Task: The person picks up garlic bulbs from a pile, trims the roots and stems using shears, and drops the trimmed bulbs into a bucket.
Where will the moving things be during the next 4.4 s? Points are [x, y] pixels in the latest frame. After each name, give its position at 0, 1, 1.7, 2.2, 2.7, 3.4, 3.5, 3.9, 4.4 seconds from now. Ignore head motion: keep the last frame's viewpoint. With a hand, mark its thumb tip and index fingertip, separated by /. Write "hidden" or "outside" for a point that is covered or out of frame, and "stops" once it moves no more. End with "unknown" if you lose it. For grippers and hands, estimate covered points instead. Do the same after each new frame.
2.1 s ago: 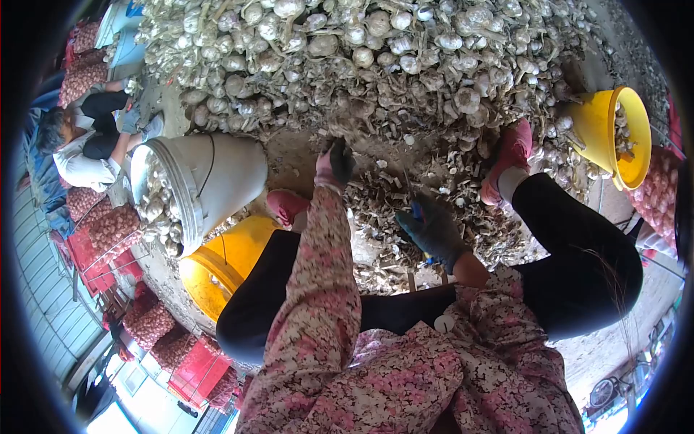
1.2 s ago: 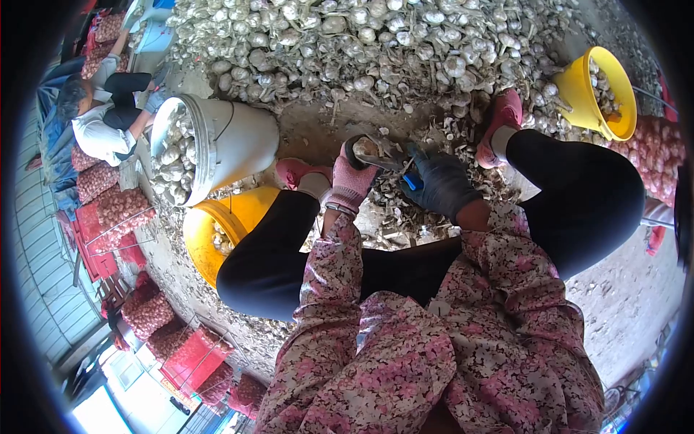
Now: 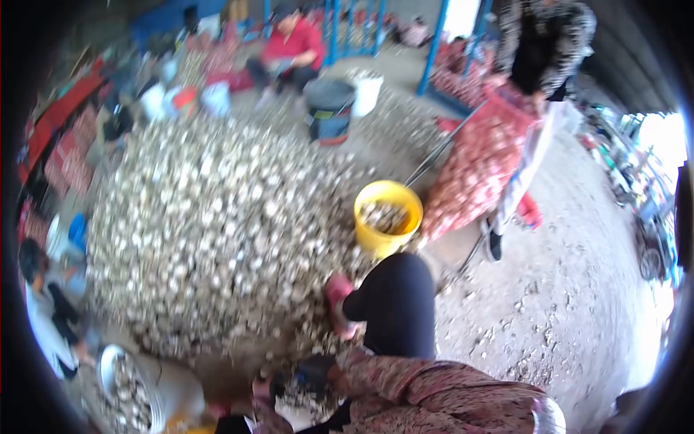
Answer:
blue and red handled shears: hidden hidden [287, 371] [280, 371] [286, 372] [279, 362] [283, 364] [283, 353] [272, 358]
garlic bulb: hidden hidden hidden hidden hidden hidden hidden [241, 326] [247, 358]
left hand: [274, 374]/[271, 368] [244, 375]/[248, 370] [242, 371]/[255, 362] [261, 369]/[256, 362] [260, 370]/[254, 363] [178, 368]/[181, 358] [224, 355]/[223, 351] [241, 323]/[243, 324] [255, 363]/[244, 355]
right hand: [301, 375]/[306, 372] [298, 386]/[298, 380] [291, 381]/[290, 365] [280, 382]/[288, 386] [283, 382]/[288, 373] [274, 357]/[278, 373] [275, 365]/[282, 373] [275, 362]/[282, 351] [281, 366]/[279, 339]

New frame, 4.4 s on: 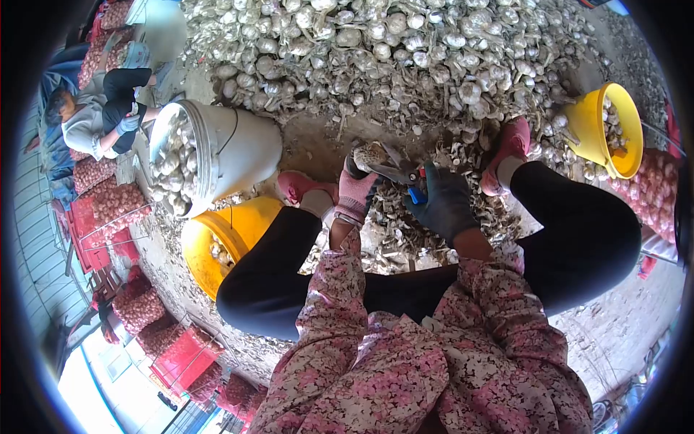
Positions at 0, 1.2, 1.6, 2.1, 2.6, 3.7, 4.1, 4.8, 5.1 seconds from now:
blue and red handled shears: [407, 180] [412, 206] [411, 204] [417, 184] [412, 179] [407, 205] [411, 198] [409, 207] [395, 197]
garlic bulb: [369, 156] [344, 173] [368, 185] [172, 182] hidden hidden hidden hidden hidden
garlic bulb: hidden hidden hidden hidden [352, 103] [375, 186] [360, 173] [368, 186] [352, 176]
left hand: [375, 168]/[365, 149] [349, 184]/[357, 175] [370, 207]/[380, 180] [212, 164]/[219, 138] [358, 110]/[336, 108] [388, 197]/[370, 176] [369, 183]/[360, 167] [363, 192]/[372, 182] [353, 185]/[362, 176]
right hand: [412, 198]/[433, 161] [402, 226]/[412, 207] [404, 222]/[411, 218] [407, 189]/[403, 199] [397, 188]/[410, 186] [417, 218]/[427, 199] [413, 213]/[424, 200] [398, 223]/[408, 217] [384, 219]/[390, 205]

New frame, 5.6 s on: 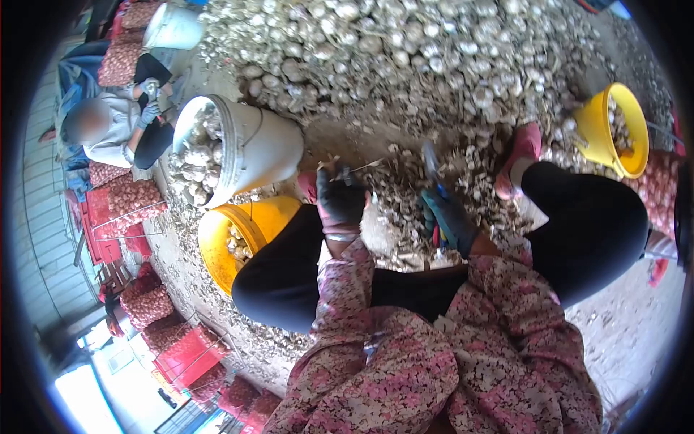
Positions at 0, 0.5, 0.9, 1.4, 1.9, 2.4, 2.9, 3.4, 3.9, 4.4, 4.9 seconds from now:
blue and red handled shears: [437, 188] [428, 175] [434, 157] [431, 164] [416, 201] [429, 198] [422, 204] [440, 183] [441, 168] [433, 162] [419, 184]
garlic bulb: hidden hidden [347, 10] [345, 119] [383, 185] [396, 183] [382, 177] [198, 172] hidden hidden hidden
garlic bulb: hidden hidden hidden hidden hidden hidden hidden hidden [345, 30] [341, 76] [375, 160]
left hand: [320, 173]/[331, 162] [306, 59]/[302, 55] [358, 15]/[330, 13] [357, 128]/[342, 111] [397, 200]/[376, 171] [406, 196]/[389, 169] [376, 180]/[384, 173] [208, 178]/[224, 145] [354, 40]/[329, 28] [334, 88]/[343, 82] [385, 177]/[369, 151]
right hand: [421, 196]/[421, 207] [417, 183]/[417, 190] [420, 170]/[419, 168] [425, 177]/[442, 140] [428, 221]/[436, 179] [435, 210]/[442, 196] [415, 225]/[421, 207] [430, 187]/[425, 199] [429, 170]/[423, 177] [421, 178]/[432, 164] [429, 204]/[444, 160]

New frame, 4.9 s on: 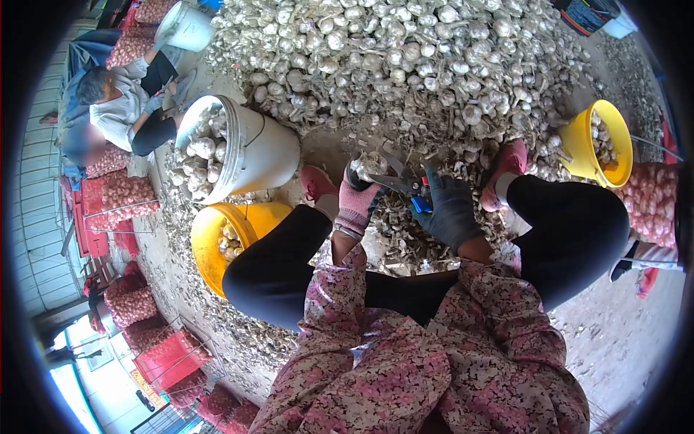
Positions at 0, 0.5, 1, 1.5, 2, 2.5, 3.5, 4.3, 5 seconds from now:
blue and red handled shears: [409, 189] [411, 196] [411, 206] [414, 208] [408, 207] [407, 209] [427, 190] [431, 173] [405, 201]
garlic bulb: [369, 166] [376, 177] [380, 186] [380, 191] [376, 177] [379, 176] hidden hidden hidden
garlic bulb: hidden hidden hidden hidden hidden hidden hidden [348, 75] [369, 172]
left hand: [378, 182]/[364, 158] [389, 190]/[370, 165] [392, 199]/[374, 177] [392, 201]/[377, 181] [363, 175]/[381, 174] [376, 189]/[383, 181] [299, 94]/[309, 93] [361, 85]/[361, 84] [388, 187]/[356, 159]
right hand: [417, 208]/[433, 167] [419, 216]/[432, 177] [417, 225]/[426, 189] [424, 218]/[430, 206] [404, 225]/[411, 204] [398, 228]/[404, 212] [422, 184]/[411, 196] [413, 184]/[423, 174] [409, 219]/[426, 182]

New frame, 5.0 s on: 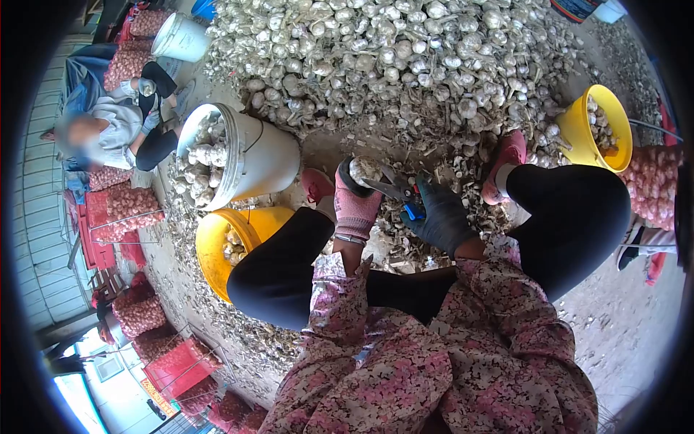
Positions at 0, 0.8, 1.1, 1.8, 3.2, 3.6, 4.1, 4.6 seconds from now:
blue and red handled shears: [403, 197] [412, 203] [420, 201] [422, 191] [409, 171] [404, 190] [412, 206] [416, 202]
garlic bulb: [365, 170] [379, 184] [366, 172] [360, 168] hidden hidden hidden hidden
garlic bulb: hidden hidden hidden hidden [325, 100] [366, 167] [383, 182] [380, 184]
left hand: [385, 184]/[352, 158] [394, 193]/[377, 173] [378, 185]/[372, 164] [353, 179]/[366, 167] [326, 106]/[331, 104] [373, 177]/[364, 158] [392, 195]/[376, 169] [389, 196]/[375, 182]
right hand: [408, 215]/[423, 177] [415, 210]/[422, 202] [412, 216]/[424, 208] [413, 205]/[417, 210] [403, 183]/[418, 160] [409, 206]/[424, 170] [414, 220]/[426, 191] [424, 214]/[429, 208]

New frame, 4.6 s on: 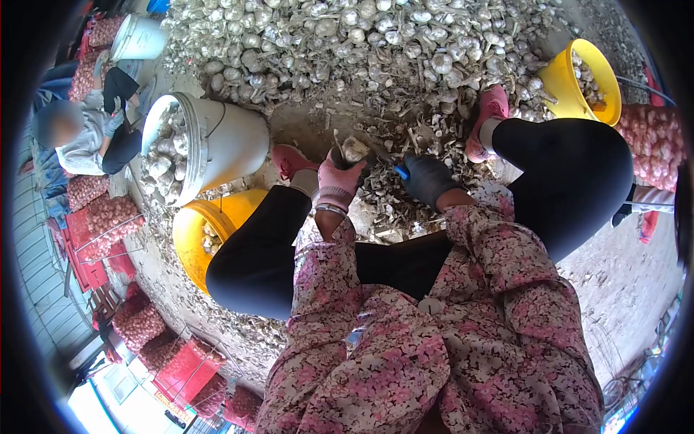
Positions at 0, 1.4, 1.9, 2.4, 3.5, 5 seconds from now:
blue and red handled shears: [395, 165] [404, 156] [403, 142] [392, 131] [389, 161] [405, 141]
garlic bulb: hidden hidden hidden [318, 47] [354, 150] hidden
left hand: [364, 162]/[348, 148] [142, 161]/[163, 128] [322, 19]/[308, 6] [308, 50]/[319, 48] [354, 159]/[356, 150] [278, 70]/[274, 63]
right hand: [405, 177]/[410, 170] [391, 159]/[391, 167] [390, 139]/[390, 151] [377, 141]/[386, 130] [399, 179]/[405, 137] [393, 137]/[393, 148]

